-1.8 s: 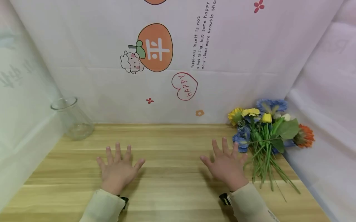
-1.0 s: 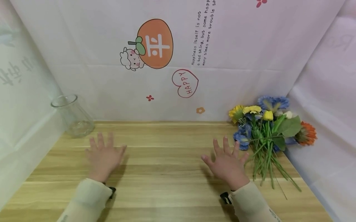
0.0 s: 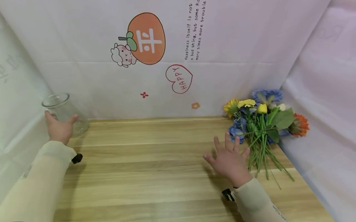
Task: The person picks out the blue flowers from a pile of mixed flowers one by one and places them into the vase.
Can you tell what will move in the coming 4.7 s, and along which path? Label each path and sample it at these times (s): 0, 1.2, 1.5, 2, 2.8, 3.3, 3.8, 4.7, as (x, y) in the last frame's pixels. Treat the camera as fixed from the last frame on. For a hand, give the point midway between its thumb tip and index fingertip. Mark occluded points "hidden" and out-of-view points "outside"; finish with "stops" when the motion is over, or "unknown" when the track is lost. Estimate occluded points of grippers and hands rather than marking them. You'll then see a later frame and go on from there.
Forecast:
clear glass vase: (67, 115) (86, 117) (99, 120) (128, 126) (165, 154) (172, 160) (165, 160) (144, 155)
left hand: (63, 111) (85, 110) (99, 113) (129, 120) (168, 150) (174, 156) (167, 156) (144, 151)

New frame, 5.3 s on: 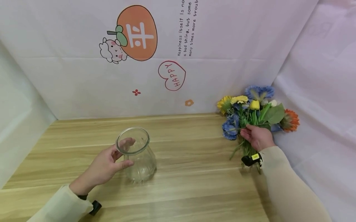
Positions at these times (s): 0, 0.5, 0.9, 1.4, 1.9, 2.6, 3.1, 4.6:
orange flower with broad leaves: (276, 120) (280, 116) (274, 107) (245, 109) (204, 119) (176, 139) (167, 149) (168, 149)
right hand: (251, 125) (257, 119) (254, 121) (232, 128) (204, 144) (181, 163) (174, 172) (257, 139)

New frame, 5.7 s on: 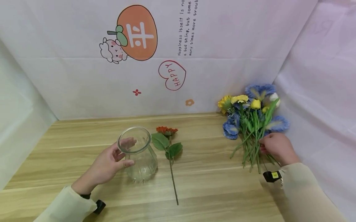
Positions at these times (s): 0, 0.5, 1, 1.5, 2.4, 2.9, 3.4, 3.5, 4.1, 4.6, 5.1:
white tulip: (266, 124) (269, 114) (228, 119) (175, 142) (159, 157) stops
yellow tulip: (256, 126) (256, 126) (256, 126) (256, 126) (256, 126) (256, 126) (256, 126) (256, 126) (257, 127) (258, 125) (230, 130)
right hand: (264, 141) (260, 135) (226, 147) (184, 173) (170, 186) (195, 164) (246, 148) (253, 150) (261, 154) (260, 150) (234, 153)

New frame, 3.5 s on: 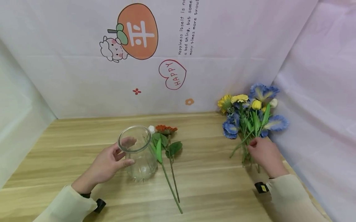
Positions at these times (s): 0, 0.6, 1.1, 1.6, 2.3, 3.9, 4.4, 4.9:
yellow tulip: (256, 126) (256, 127) (257, 125) (230, 129) (169, 148) (162, 152) stops
blue iris: (264, 94) (264, 94) (264, 94) (264, 94) (264, 94) (264, 94) (265, 95) (273, 92)
right hand: (252, 150) (261, 153) (260, 149) (234, 152) (182, 175) unknown

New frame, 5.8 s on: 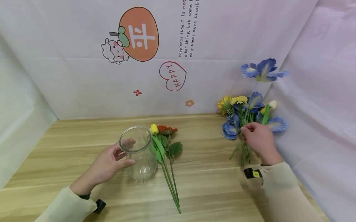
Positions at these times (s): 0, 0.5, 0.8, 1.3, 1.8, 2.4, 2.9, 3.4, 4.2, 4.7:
blue iris: (264, 73) (224, 52) (174, 49) (131, 69) (66, 1) (61, 7) (122, 56) (124, 74) (138, 74) (138, 74)
right hand: (245, 128) (212, 131) (183, 146) (159, 170) (159, 174) (143, 147) stops

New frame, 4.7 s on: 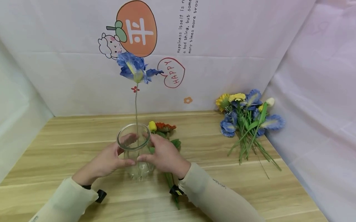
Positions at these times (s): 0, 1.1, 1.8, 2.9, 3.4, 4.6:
cream white tulip: (261, 119) (261, 119) (261, 119) (265, 114) (243, 107) (160, 144)
right hand: (143, 147) (251, 130) (258, 142) (259, 134) (238, 129) (170, 168)

